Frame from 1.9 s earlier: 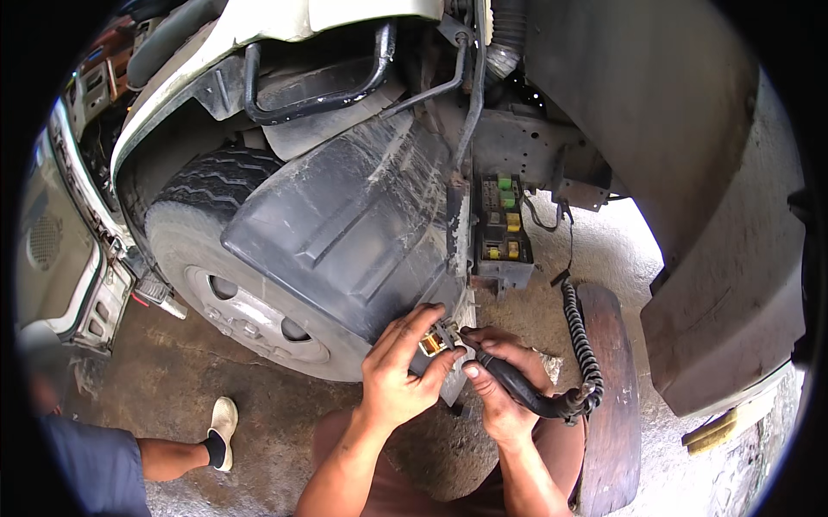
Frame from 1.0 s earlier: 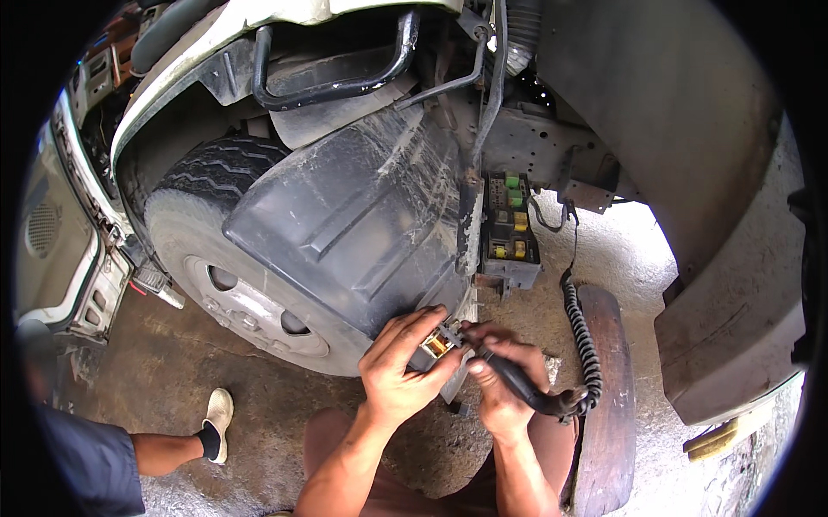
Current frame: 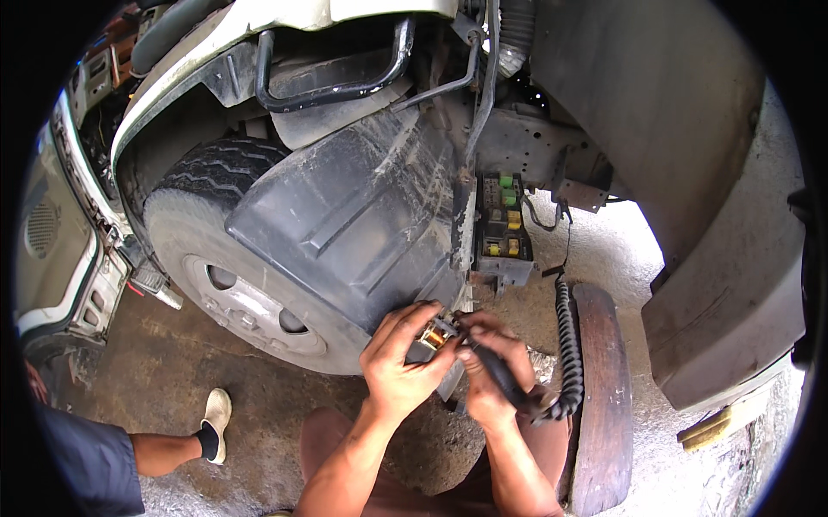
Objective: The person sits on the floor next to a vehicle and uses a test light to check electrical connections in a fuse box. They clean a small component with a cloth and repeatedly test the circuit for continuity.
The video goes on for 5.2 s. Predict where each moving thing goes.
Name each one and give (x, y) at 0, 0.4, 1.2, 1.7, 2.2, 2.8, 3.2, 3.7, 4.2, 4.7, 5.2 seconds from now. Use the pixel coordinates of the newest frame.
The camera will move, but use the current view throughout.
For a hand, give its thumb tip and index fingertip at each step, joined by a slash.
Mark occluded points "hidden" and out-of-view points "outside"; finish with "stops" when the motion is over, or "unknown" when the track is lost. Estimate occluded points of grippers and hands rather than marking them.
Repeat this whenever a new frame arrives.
small open relay with copper coil: (437, 335) (439, 334) (437, 338) (437, 339) (449, 358) (486, 416) (478, 421) (482, 422) stops
black test light with coiled cord: (502, 375) (507, 370) (531, 349) (559, 443) (548, 440) (537, 418) (522, 433) (527, 433) (531, 429) stops
left hand: (448, 338)/(435, 305) (445, 336)/(432, 303) (449, 331)/(440, 300) (456, 337)/(446, 308) (473, 359)/(464, 330) (500, 417)/(494, 393) (491, 424)/(482, 395) (495, 424)/(487, 393) stops
right hand: (450, 351)/(473, 336) (456, 343)/(478, 328) (526, 354)/(512, 336) (558, 443)/(566, 418) (535, 447)/(555, 422) (521, 422)/(525, 408) (502, 426)/(504, 413) (504, 423)/(505, 410) (507, 423)/(507, 409) (511, 430)/(506, 409) (520, 419)/(518, 405)

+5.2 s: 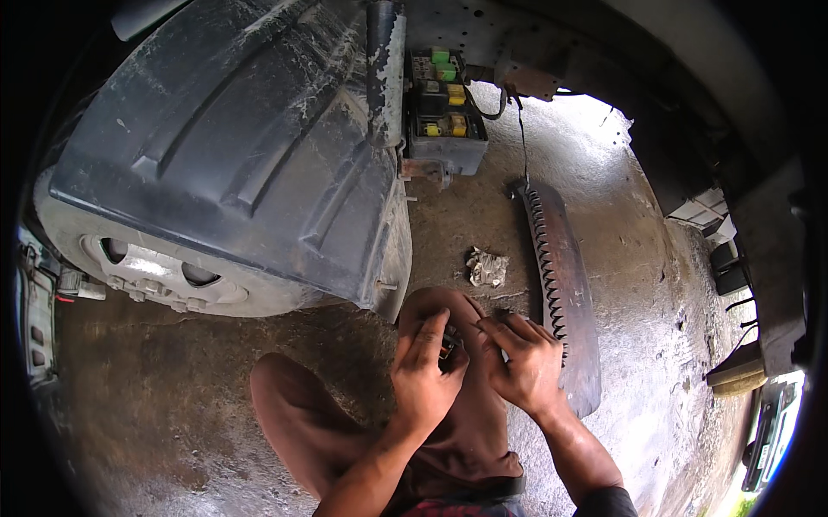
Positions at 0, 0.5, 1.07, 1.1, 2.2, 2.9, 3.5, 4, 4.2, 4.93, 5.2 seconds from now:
right hand: (488, 342)/(483, 325) (485, 346)/(481, 328) (477, 352)/(476, 333) (477, 352)/(476, 334) (472, 341)/(472, 327) (477, 338)/(476, 323) (475, 342)/(476, 328) (478, 338)/(481, 321) (482, 336)/(483, 322) (469, 343)/(475, 328) (469, 344)/(474, 328)

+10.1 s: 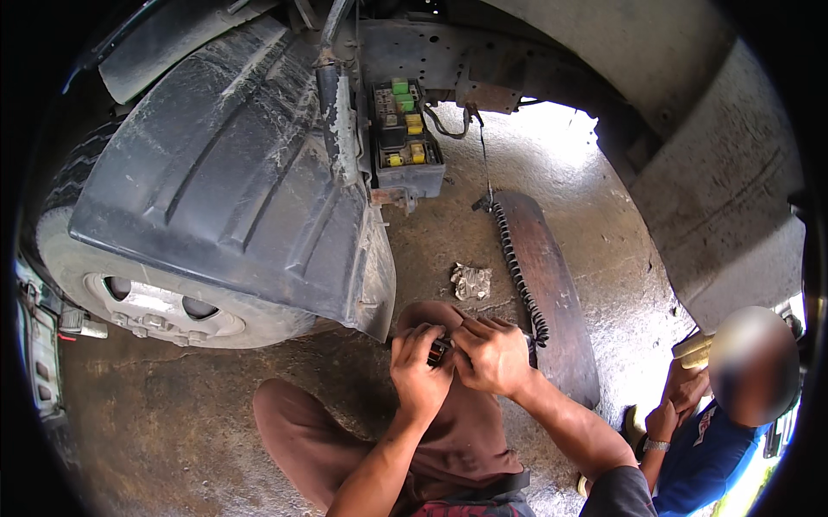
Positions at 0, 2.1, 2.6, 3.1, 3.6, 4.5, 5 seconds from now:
small open relay with copper coil: (439, 350) (440, 354) (439, 351) (441, 350) (427, 353) (436, 375) (441, 349)
black test light with coiled cord: (490, 341) (494, 342) (494, 343) (494, 341) (494, 349) (494, 363) (477, 361)
left hand: (446, 349)/(440, 328) (449, 354)/(441, 335) (447, 350)/(440, 329) (452, 348)/(443, 329) (419, 368)/(427, 331) (424, 351)/(444, 348) (439, 343)/(445, 340)
right hand: (459, 351)/(464, 339) (459, 353)/(462, 340) (461, 353)/(460, 336) (459, 352)/(461, 336) (470, 345)/(467, 336) (469, 370)/(467, 344) (442, 375)/(457, 342)

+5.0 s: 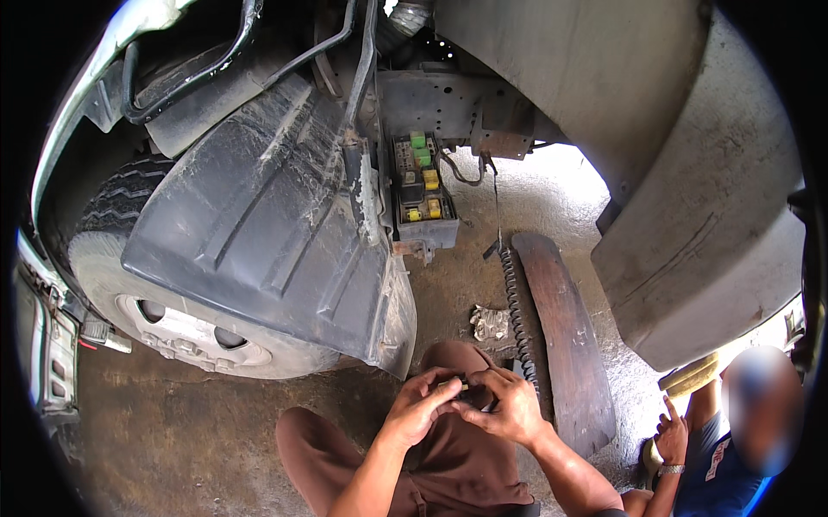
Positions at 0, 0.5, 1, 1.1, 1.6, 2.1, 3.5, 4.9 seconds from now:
small open relay with copper coil: (455, 386) (432, 380) (425, 388) (425, 388) (433, 386) (438, 387) stops
left hand: (454, 381)/(459, 378) (424, 378)/(434, 364) (421, 388)/(429, 373) (419, 384)/(428, 373) (427, 379)/(437, 373) (432, 377)/(438, 371) stops
right hand: (456, 410)/(471, 380) (485, 430)/(483, 409) (455, 409)/(454, 383) (459, 411)/(454, 388) (458, 389)/(461, 377) stops

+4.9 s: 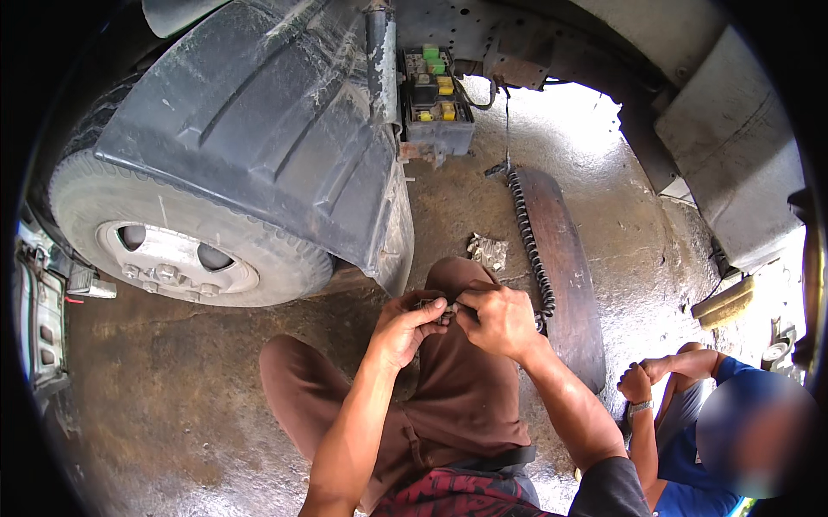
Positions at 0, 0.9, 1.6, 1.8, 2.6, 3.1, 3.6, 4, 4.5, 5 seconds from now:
small open relay with copper coil: (444, 310) (430, 309) (435, 296) (437, 297) (438, 300) (438, 298) (439, 298) (440, 300) (440, 300) (448, 295)
left hand: (437, 300)/(441, 296) (429, 295)/(438, 290) (448, 313)/(448, 280) (449, 314)/(451, 280) (448, 313)/(449, 284) (449, 312)/(450, 283) (446, 309)/(448, 281) (451, 313)/(451, 283) (450, 312)/(449, 282) (458, 304)/(459, 276)
right hand: (459, 312)/(464, 306) (461, 329)/(464, 307) (485, 319)/(476, 294) (481, 319)/(468, 299) (476, 318)/(458, 301) (478, 317)/(460, 300) (479, 316)/(461, 299) (479, 319)/(460, 300) (478, 321)/(460, 301) (488, 317)/(468, 296)

